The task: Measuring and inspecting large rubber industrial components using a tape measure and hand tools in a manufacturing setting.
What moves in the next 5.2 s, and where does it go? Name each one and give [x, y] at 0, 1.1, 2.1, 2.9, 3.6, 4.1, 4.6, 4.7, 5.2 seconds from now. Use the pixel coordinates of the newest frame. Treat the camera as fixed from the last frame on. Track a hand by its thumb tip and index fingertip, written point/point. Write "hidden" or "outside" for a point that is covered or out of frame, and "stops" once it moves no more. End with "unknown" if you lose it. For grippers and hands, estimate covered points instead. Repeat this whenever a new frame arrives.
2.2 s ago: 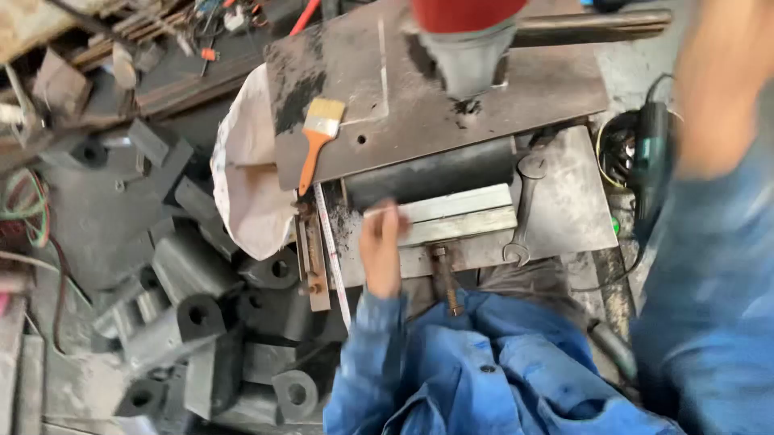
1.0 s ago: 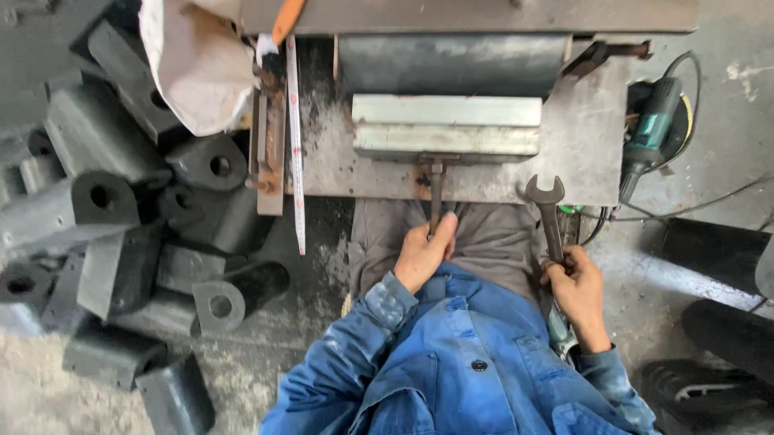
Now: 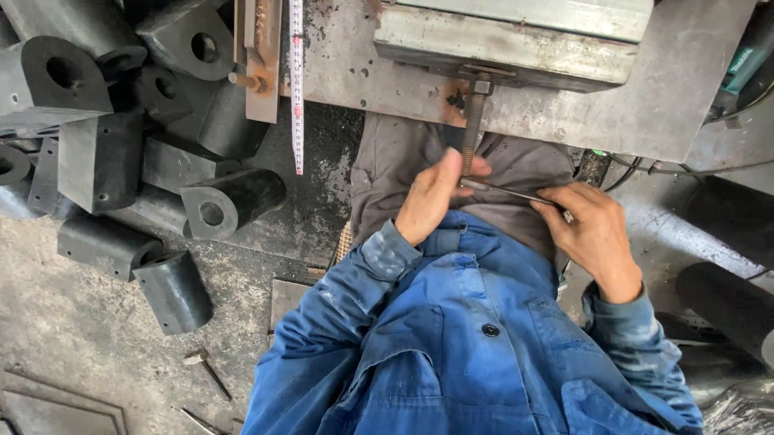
open-end steel wrench: [520, 195] [412, 202] [734, 4] [727, 29] stops
large block of square steel tubes: [510, 36] [510, 36] [510, 36] [510, 36] [587, 86] [655, 112] [567, 104] [432, 74] outside
long hex-head clamp bolt: [473, 130] [454, 166] [461, 135] [457, 159] [449, 161] [459, 151] [456, 177] stops
left hand: [451, 156]/[482, 165] [438, 182]/[461, 191] [462, 177]/[466, 183] [440, 191]/[463, 201] [431, 196]/[450, 202] [436, 184]/[464, 194] [357, 165]/[333, 77] [308, 182]/[270, 57] outside
right hand: [534, 204]/[543, 194] [365, 227]/[362, 214] [700, 8]/outside [615, 76]/[630, 47] [637, 143]/[685, 114] [678, 175]/[768, 148] unknown

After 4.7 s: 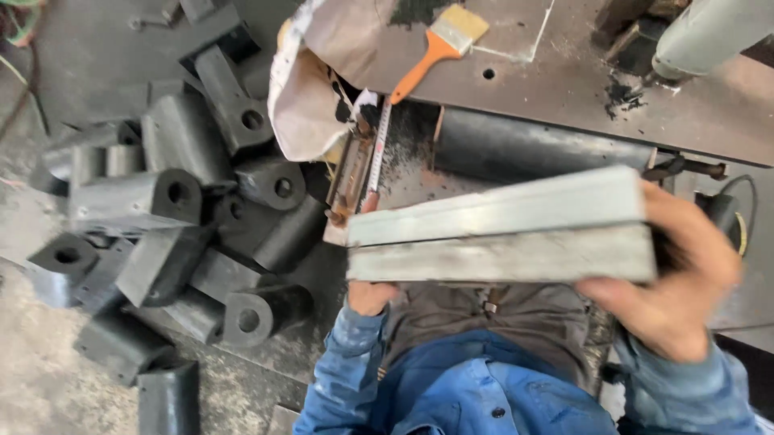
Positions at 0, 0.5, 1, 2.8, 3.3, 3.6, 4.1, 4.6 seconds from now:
large block of square steel tubes: [498, 232] [375, 23] outside outside stops
left hand: [398, 292]/[377, 203] [317, 81]/[258, 45] [414, 25]/outside [554, 102]/[538, 86] [551, 106]/[539, 90] [554, 110]/[543, 93] [598, 76]/[576, 22] [611, 69]/[612, 36]
right hand: [588, 272]/[633, 200] [596, 221]/[619, 179] [726, 353]/[737, 353] unknown

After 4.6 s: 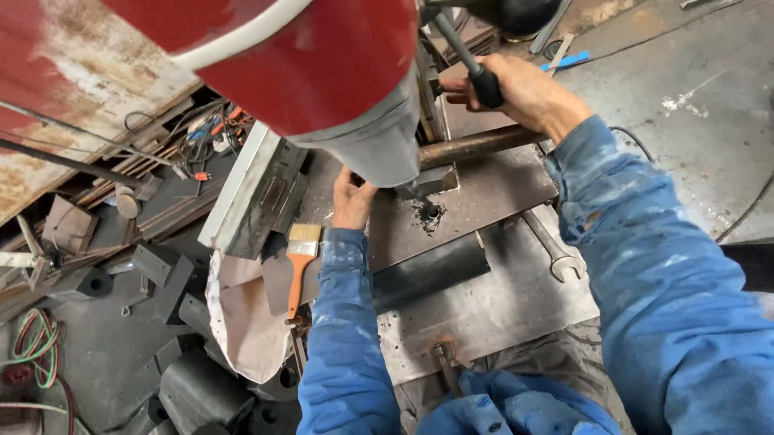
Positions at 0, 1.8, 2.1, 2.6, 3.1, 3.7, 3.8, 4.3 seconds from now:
open-end steel wrench: [542, 237] [542, 237] [542, 237] [542, 237] [542, 237] [542, 237] [542, 237] [585, 215]
wooden-handled hammer: [460, 147] hidden hidden outside hidden hidden hidden hidden
drill feed handle with black knobs: [453, 39] outside [523, 4] outside [543, 13] hidden hidden hidden
right hand: [481, 62]/[452, 79] outside outside outside [637, 22]/[631, 17] [555, 165]/[553, 178] [558, 164]/[556, 177] [594, 243]/[610, 237]

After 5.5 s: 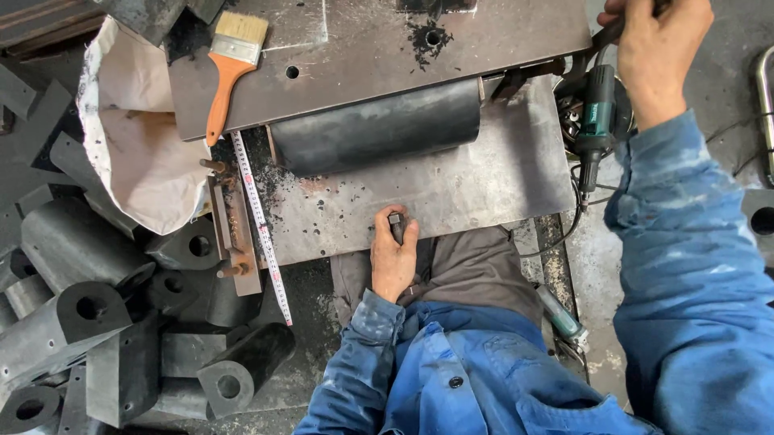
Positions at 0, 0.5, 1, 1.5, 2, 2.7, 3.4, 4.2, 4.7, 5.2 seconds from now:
open-end steel wrench: [608, 34] [606, 59] [603, 85] [601, 112] [609, 117] [594, 148] [566, 132] [574, 132] [580, 133] [569, 122]
rusty clamp bolt: [547, 68] [539, 75] [533, 81] [547, 79] [557, 79] [565, 84] hidden hidden [551, 86] [552, 78]
left hand: [413, 223]/[399, 208] [411, 229]/[397, 215] [409, 229]/[396, 216] [414, 233]/[403, 218] [416, 236]/[406, 220] [422, 239]/[410, 223] [424, 238]/[412, 222] [424, 233]/[414, 218] [428, 222]/[417, 207] [421, 224]/[411, 209]

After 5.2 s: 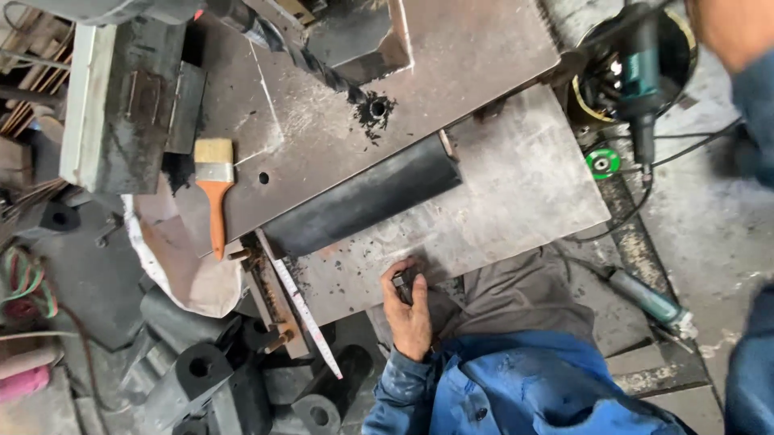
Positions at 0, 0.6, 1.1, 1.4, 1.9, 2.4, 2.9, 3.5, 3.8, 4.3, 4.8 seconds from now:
open-end steel wrench: [570, 110] [542, 106] [520, 107] stops
rusty clamp bolt: [533, 72] [524, 67] [523, 70] [521, 65] [522, 63] [516, 55] stops
black D-shaped rubber bumper: [363, 197] [363, 197] [363, 197] [363, 197] [363, 197] [363, 197] [363, 197] [363, 197] [350, 186] [412, 203] [558, 203]
small steel spacer block and plate: [453, 140] [453, 140] [453, 140] [453, 140] [453, 140] [438, 129] [450, 248] [370, 97] [388, 128] [388, 128] hidden
left hand: [420, 274]/[408, 260] [420, 271]/[405, 258] [415, 270]/[401, 256] [415, 270]/[400, 257] [414, 269]/[398, 256] [413, 267]/[398, 254] [410, 266]/[392, 252] [408, 265]/[390, 250] [409, 261]/[392, 248] [409, 267]/[347, 255] [597, 297]/[587, 234]

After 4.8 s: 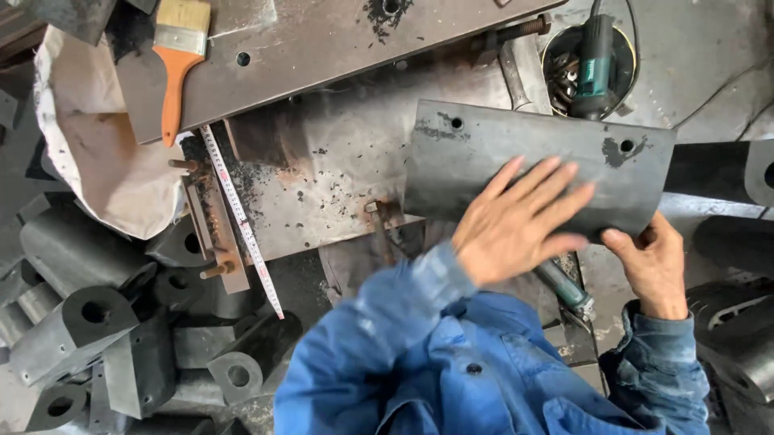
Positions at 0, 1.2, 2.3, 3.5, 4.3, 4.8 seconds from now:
black D-shaped rubber bumper: [538, 172] [536, 174] [493, 211] [518, 188] stops
white measuring tape strip: [242, 221] [242, 221] [217, 212] [558, 138] [539, 146] [532, 147]
left hand: [570, 245]/[581, 179] [426, 139]/[412, 119] [252, 281]/[227, 281] [400, 173]/[397, 166] [401, 161]/[401, 155] [397, 163]/[397, 157]
right hand: [602, 233]/[615, 206] [612, 167]/[665, 131] [421, 230]/[426, 179] [678, 125]/[691, 102] [658, 140]/[678, 125] [653, 140]/[669, 124]

